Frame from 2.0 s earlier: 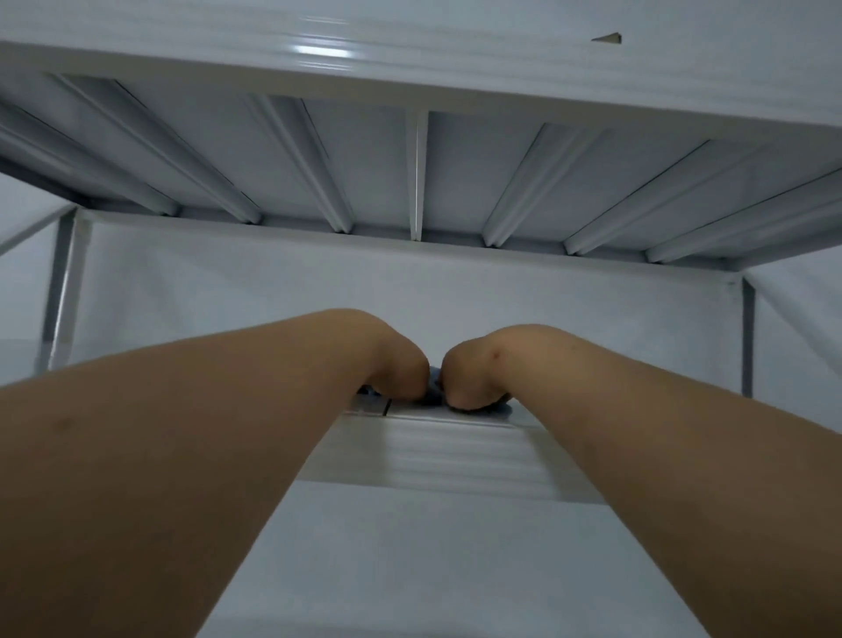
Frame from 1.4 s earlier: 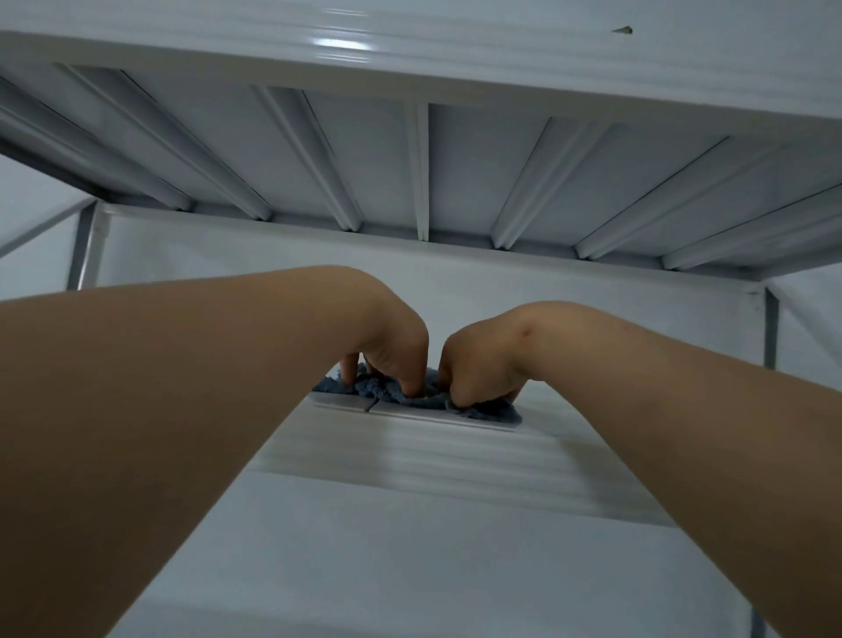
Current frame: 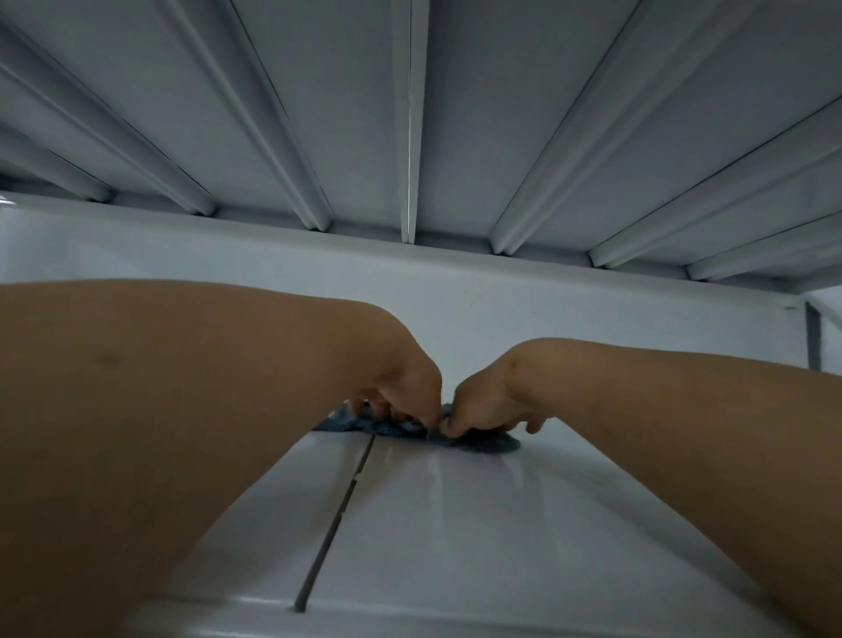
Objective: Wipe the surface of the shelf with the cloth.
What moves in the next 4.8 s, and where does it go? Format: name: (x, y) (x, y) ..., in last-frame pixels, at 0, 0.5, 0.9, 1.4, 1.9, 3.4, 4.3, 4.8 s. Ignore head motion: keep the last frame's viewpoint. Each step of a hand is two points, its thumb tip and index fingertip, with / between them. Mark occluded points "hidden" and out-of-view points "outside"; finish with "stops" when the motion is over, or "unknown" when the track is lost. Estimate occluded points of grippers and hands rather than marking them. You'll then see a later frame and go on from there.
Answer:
blue cleaning cloth: (428, 431) (520, 465) (556, 474) (541, 472) (552, 501) (719, 519) (641, 487) (623, 474)
left hand: (435, 422)/(415, 413) (521, 460)/(514, 451) (529, 458)/(517, 456) (497, 436)/(479, 457) (560, 487)/(526, 459) (703, 501)/(649, 473) (609, 466)/(587, 451) (619, 450)/(605, 441)
right hand: (453, 425)/(465, 420) (566, 454)/(574, 458) (613, 482)/(552, 460) (580, 470)/(571, 476) (635, 502)/(582, 512) (821, 512)/(726, 507) (725, 509)/(655, 491) (735, 486)/(677, 476)

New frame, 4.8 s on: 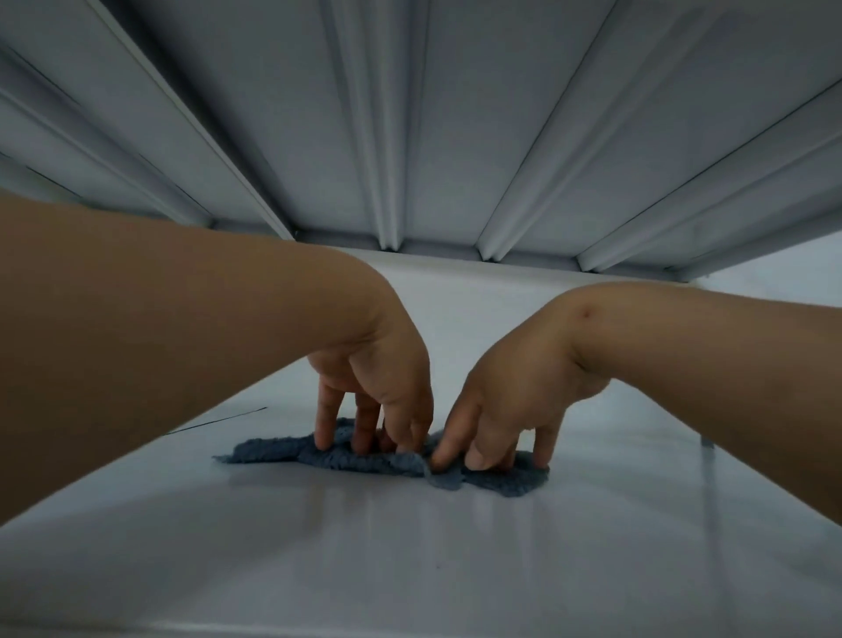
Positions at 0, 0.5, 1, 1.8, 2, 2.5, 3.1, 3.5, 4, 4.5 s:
blue cleaning cloth: (397, 462) (416, 435) (463, 443) (493, 501) (485, 532) (553, 572) (472, 576) (376, 634) outside (809, 569)
left hand: (406, 437)/(411, 430) (424, 440)/(409, 432) (497, 446)/(472, 429) (549, 475)/(512, 502) (559, 524)/(508, 521) (556, 501)/(550, 493) (468, 557)/(438, 557) outside/(353, 613) outside (774, 394)/(713, 474)
right hand: (477, 467)/(441, 461) (452, 449)/(463, 447) (509, 451)/(513, 435) (577, 523)/(573, 494) (611, 573)/(596, 525) (734, 573)/(744, 567) (535, 611)/outside (387, 619)/outside outside (815, 413)/(783, 468)

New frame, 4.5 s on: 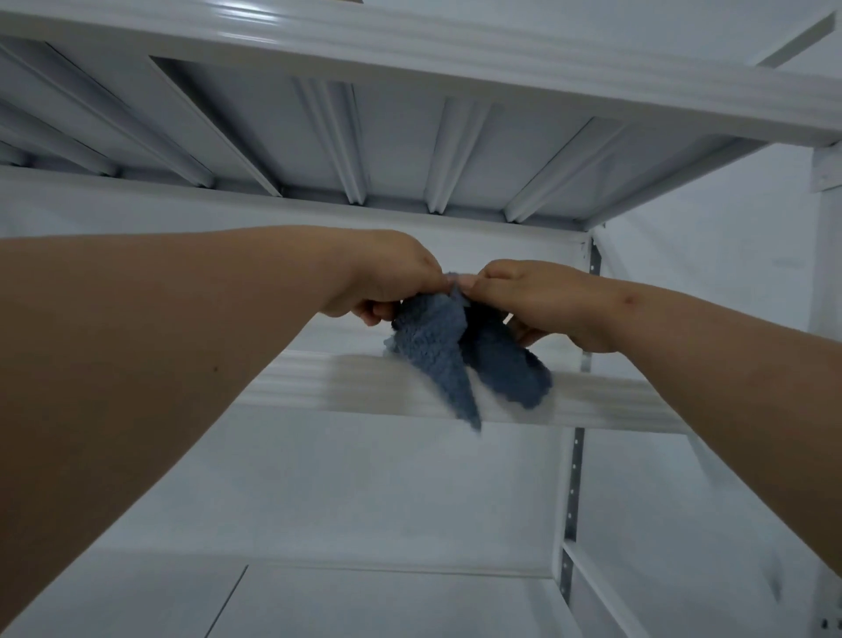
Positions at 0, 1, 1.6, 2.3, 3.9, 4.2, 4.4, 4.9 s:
blue cleaning cloth: (458, 338) (500, 315) (548, 342) (470, 353) (541, 371) (464, 360) (517, 359) (480, 355)
left hand: (455, 280)/(435, 310) (450, 227)/(424, 267) (484, 301)/(491, 318) (422, 277)/(425, 256) (525, 352)/(506, 360) (461, 362)/(440, 350) (511, 350)/(494, 351) (476, 349)/(462, 337)
right hand: (452, 283)/(465, 309) (527, 246)/(494, 248) (546, 242)/(517, 262) (538, 300)/(525, 282) (532, 354)/(561, 365) (499, 348)/(490, 364) (535, 352)/(533, 361) (511, 355)/(494, 359)

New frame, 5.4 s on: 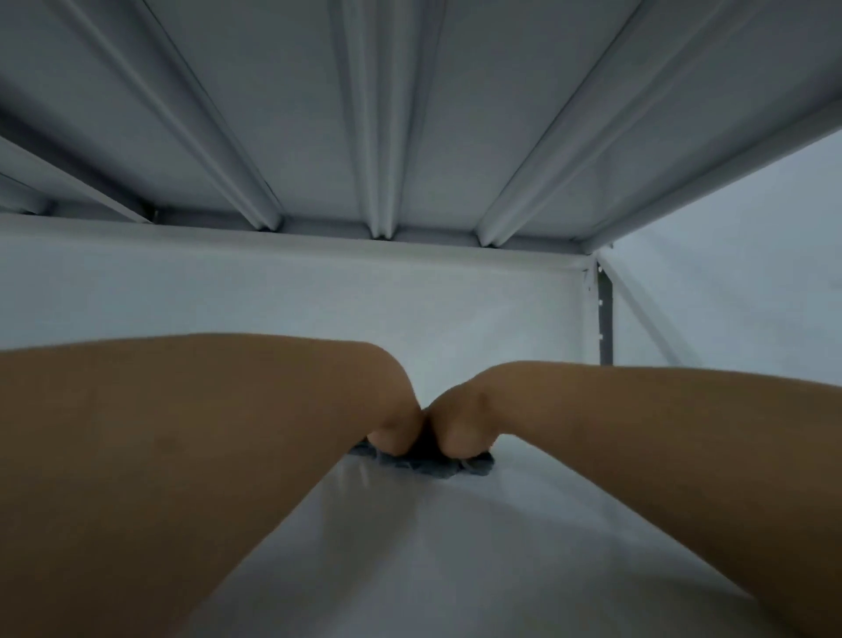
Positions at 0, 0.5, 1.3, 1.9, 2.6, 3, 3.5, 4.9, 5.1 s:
blue cleaning cloth: (424, 458) (420, 448) (479, 470) (618, 551) (646, 510) (736, 546) outside outside outside
left hand: (383, 441)/(372, 436) (419, 433)/(417, 427) (493, 469)/(459, 448) (670, 553)/(586, 506) (624, 502)/(585, 496) (722, 551)/(667, 490) (831, 542)/(746, 517) (800, 519)/(771, 524) (815, 508)/(769, 509)
right hand: (459, 454)/(445, 448) (446, 437)/(451, 431) (515, 474)/(516, 453) (683, 543)/(686, 539) (700, 513)/(643, 498) (800, 544)/outside outside outside outside

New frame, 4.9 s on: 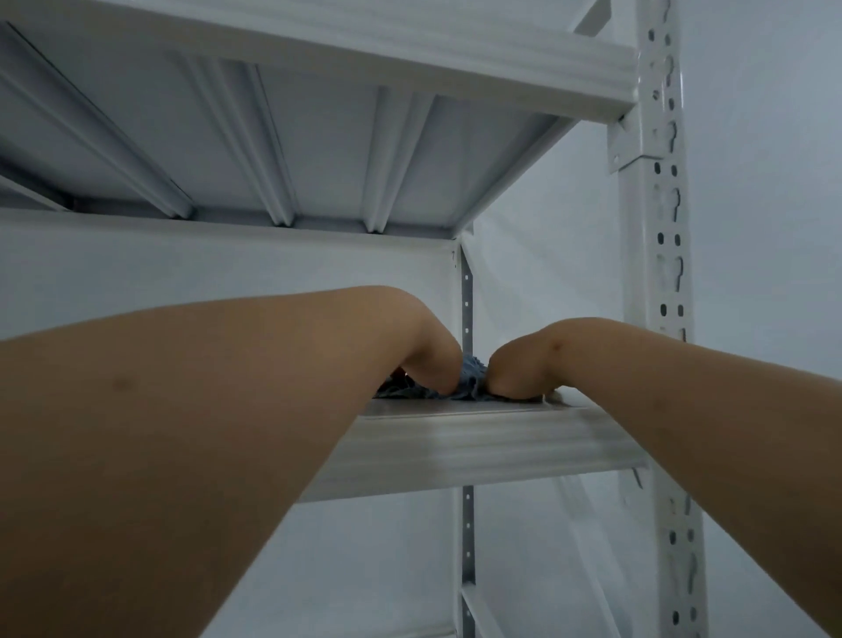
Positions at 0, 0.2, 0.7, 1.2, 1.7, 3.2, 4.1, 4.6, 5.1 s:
blue cleaning cloth: (468, 381) (488, 380) (491, 388) (304, 403) (401, 437) outside outside hidden hidden
left hand: (449, 373)/(440, 379) (471, 373)/(462, 380) (482, 391)/(467, 379) (300, 400)/(285, 411) (384, 431)/(378, 432) outside unknown
right hand: (489, 368)/(499, 385) (506, 369)/(515, 390) (525, 368)/(540, 381) (331, 398)/(315, 400) (415, 447)/(396, 432) outside outside unknown

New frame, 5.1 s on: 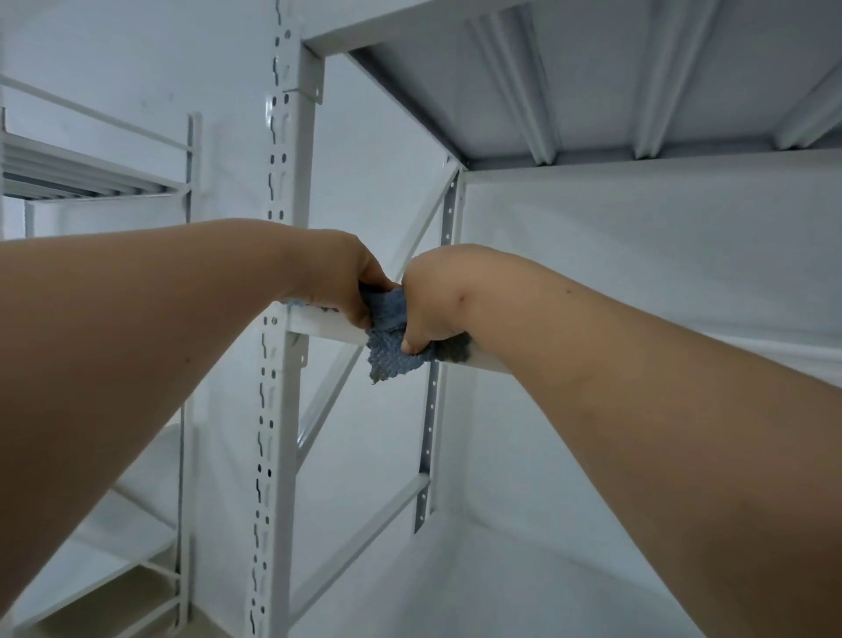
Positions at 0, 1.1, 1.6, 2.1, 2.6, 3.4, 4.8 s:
blue cleaning cloth: (391, 332) (336, 378) outside outside outside outside outside
left hand: (371, 325)/(398, 308) (329, 378)/(335, 384) (428, 620)/(403, 609) outside outside outside outside
right hand: (405, 346)/(431, 326) (365, 379)/(342, 352) (467, 608)/(465, 614) outside outside outside outside

